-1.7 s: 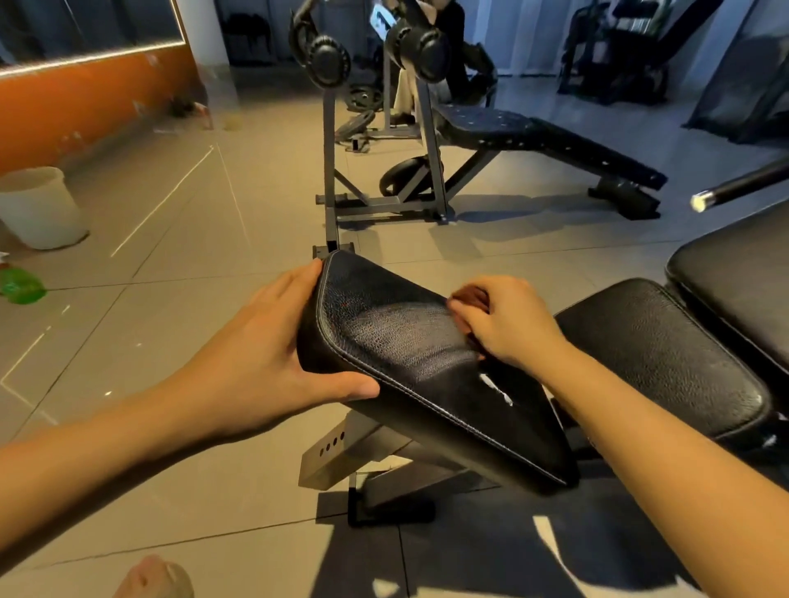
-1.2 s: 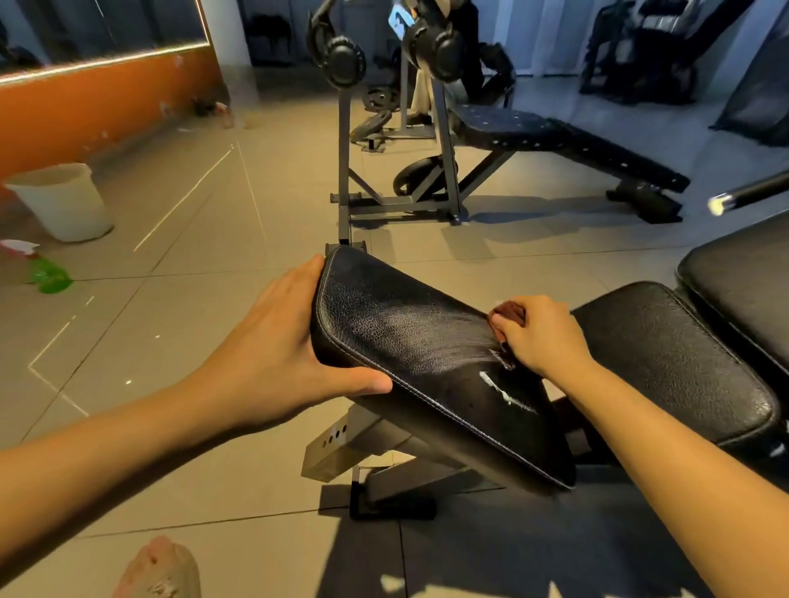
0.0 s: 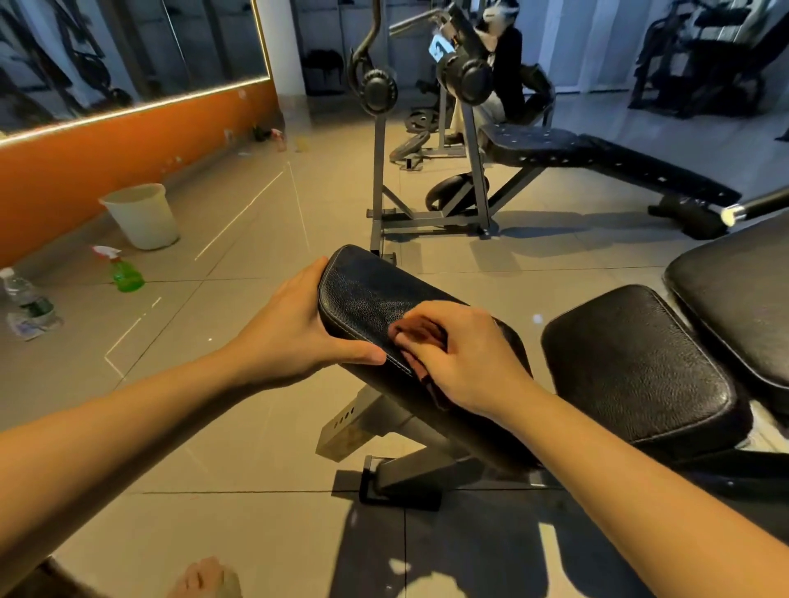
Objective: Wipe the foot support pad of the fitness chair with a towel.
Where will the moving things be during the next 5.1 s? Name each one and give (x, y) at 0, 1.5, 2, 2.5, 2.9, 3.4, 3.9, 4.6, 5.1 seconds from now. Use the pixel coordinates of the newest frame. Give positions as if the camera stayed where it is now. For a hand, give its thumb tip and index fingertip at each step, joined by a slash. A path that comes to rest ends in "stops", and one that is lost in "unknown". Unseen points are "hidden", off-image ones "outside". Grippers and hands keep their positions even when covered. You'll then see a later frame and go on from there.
reddish-brown towel: (417, 342) (456, 349) (481, 332) (479, 317) (451, 340) (478, 313) (477, 326) (487, 341) (489, 399)
left hand: (390, 351)/(363, 263) (388, 347)/(351, 256) (399, 351)/(351, 266) (397, 366)/(339, 262) (401, 365)/(336, 262) (417, 372)/(336, 275) (436, 377)/(331, 266) (431, 378)/(329, 275) (440, 387)/(318, 281)
right hand: (398, 337)/(392, 330) (445, 343)/(443, 338) (468, 327)/(474, 326) (468, 316)/(475, 315) (445, 330)/(446, 326) (476, 314)/(474, 312) (477, 330)/(475, 325) (484, 344)/(491, 345) (478, 392)/(491, 397)

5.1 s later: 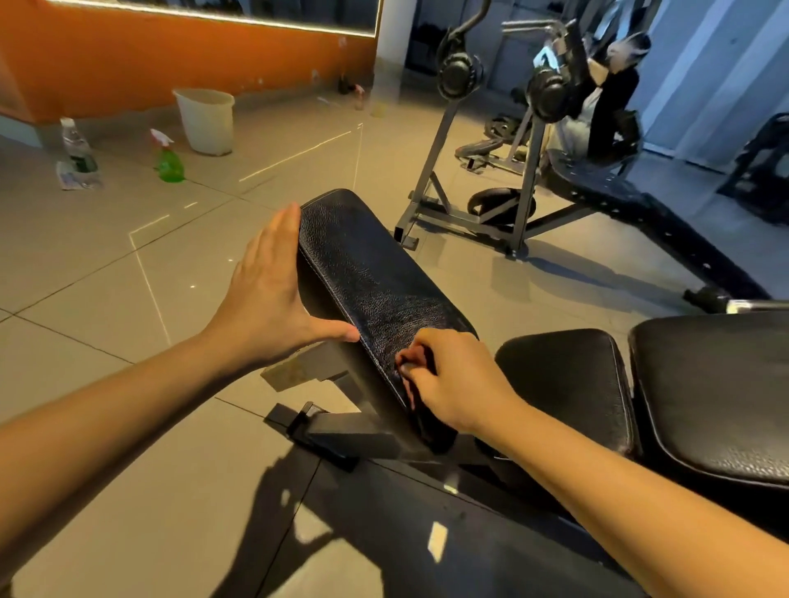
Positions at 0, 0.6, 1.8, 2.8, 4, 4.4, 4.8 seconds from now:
reddish-brown towel: (412, 370) (460, 337) (411, 340) (443, 298) (395, 314) (363, 306) (363, 309)
right hand: (405, 360)/(414, 369) (452, 324)/(458, 329) (400, 320)/(405, 322) (438, 295)/(440, 300) (389, 292)/(389, 294) (358, 306)/(350, 294) (354, 297)/(349, 290)

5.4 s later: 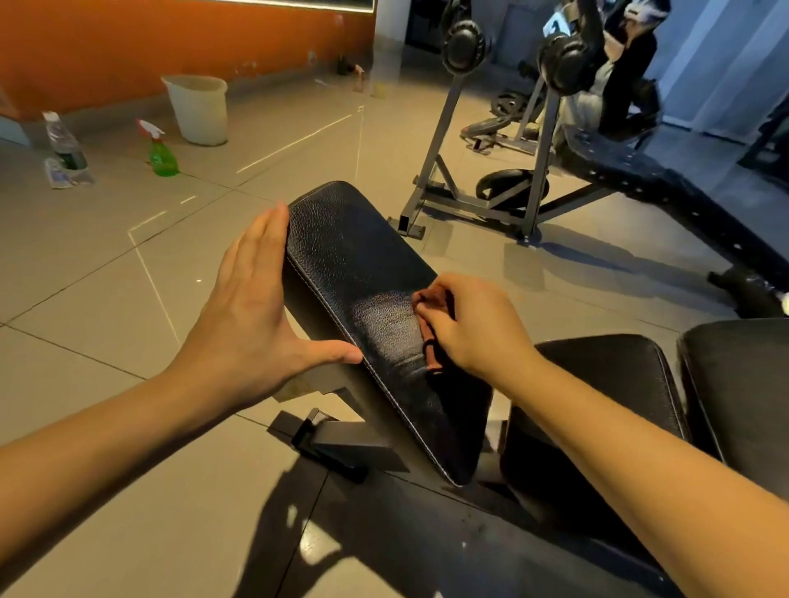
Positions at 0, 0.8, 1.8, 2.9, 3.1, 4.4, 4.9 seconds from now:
reddish-brown towel: (430, 323) (397, 368) (469, 347) (426, 406) (487, 365) (461, 343) (476, 336)
right hand: (420, 307)/(426, 309) (380, 340)/(385, 339) (452, 335)/(465, 333) (406, 383)/(417, 376) (472, 341)/(480, 340) (445, 316)/(453, 319) (463, 302)/(470, 309)

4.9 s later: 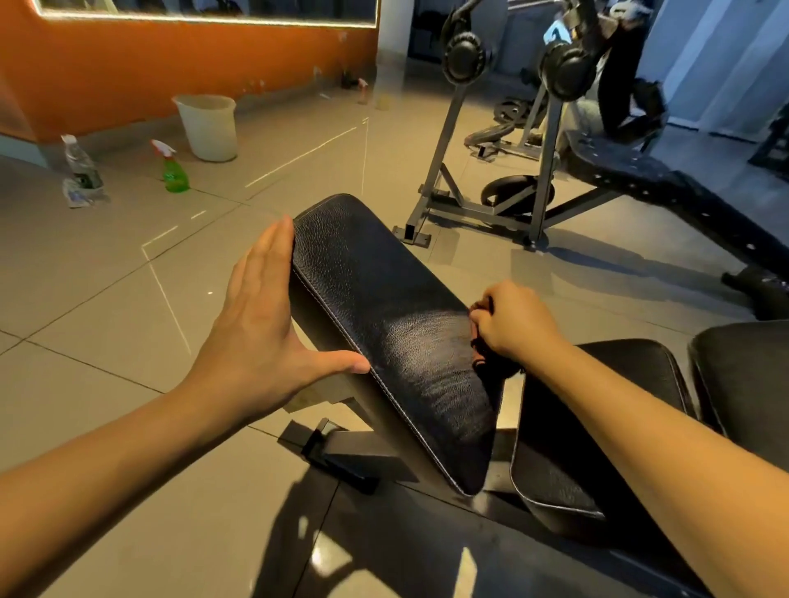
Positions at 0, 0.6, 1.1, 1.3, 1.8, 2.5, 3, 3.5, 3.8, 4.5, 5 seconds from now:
reddish-brown towel: (482, 343) (416, 329) (426, 332) (457, 301) (454, 308) (426, 364) (453, 375) (489, 370) (406, 411) (486, 388) (459, 413)
right hand: (469, 310)/(476, 316) (400, 306)/(404, 310) (409, 304)/(409, 303) (450, 298)/(458, 303) (443, 309)/(448, 314) (409, 330)/(420, 330) (438, 349)/(452, 350) (473, 343)/(483, 346) (376, 368)/(396, 369) (471, 371)/(478, 371) (436, 379)/(449, 378)

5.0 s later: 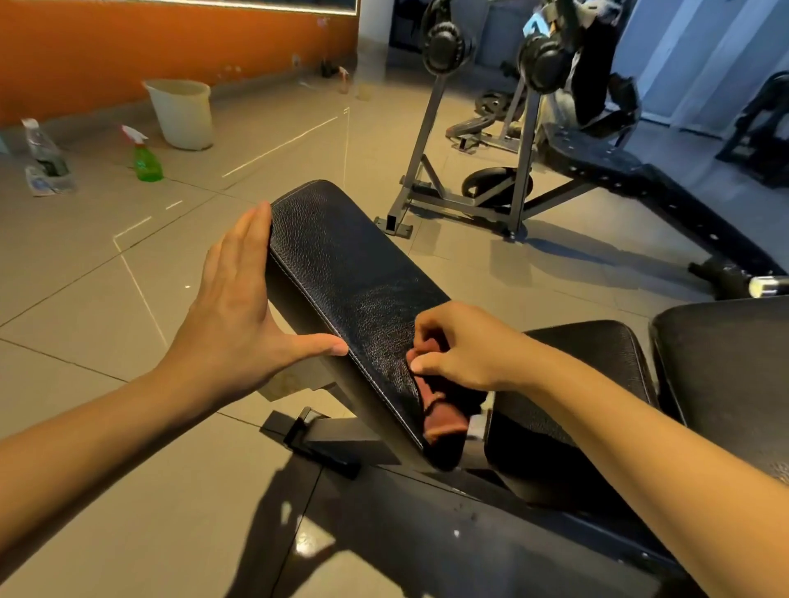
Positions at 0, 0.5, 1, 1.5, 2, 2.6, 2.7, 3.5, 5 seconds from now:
reddish-brown towel: (436, 395) (460, 359) (467, 345) (453, 311) (443, 329) (393, 318) (405, 304) (403, 319) (445, 327)
right hand: (414, 363)/(427, 361) (439, 335)/(453, 337) (451, 314)/(460, 317) (452, 302)/(460, 313) (443, 303)/(449, 314) (390, 273)/(395, 284) (405, 260)/(410, 273) (407, 277)/(412, 288) (444, 289)/(450, 305)

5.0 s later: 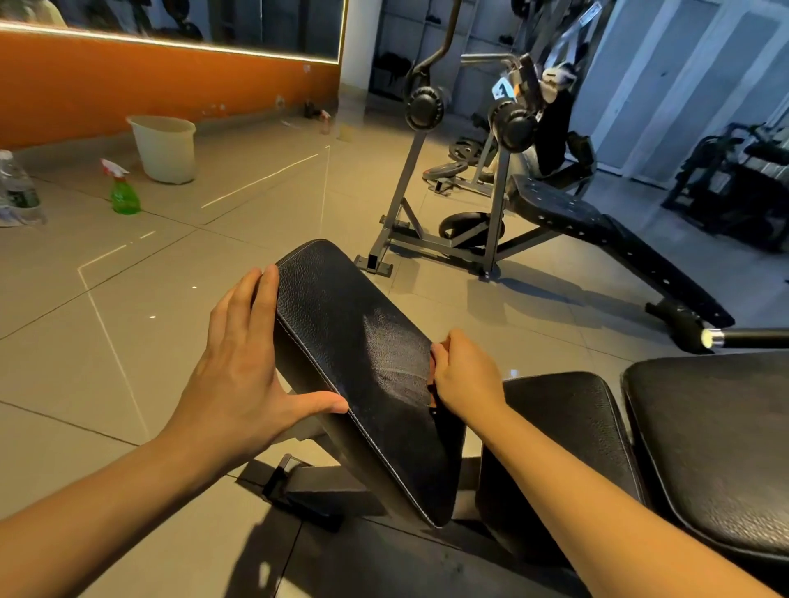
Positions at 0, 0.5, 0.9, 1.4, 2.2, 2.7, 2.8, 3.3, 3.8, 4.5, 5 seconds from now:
reddish-brown towel: (434, 376) (416, 367) (378, 345) (338, 338) (407, 348) (405, 338) (353, 290) (376, 315) (450, 395) (436, 358) (431, 339)
right hand: (433, 340)/(438, 355) (426, 329)/(432, 356) (371, 353)/(379, 348) (340, 354)/(351, 342) (405, 359)/(410, 355) (403, 348)/(408, 344) (355, 303)/(360, 296) (379, 327)/(387, 319) (445, 406)/(448, 395) (437, 372)/(440, 360) (430, 346)/(437, 340)

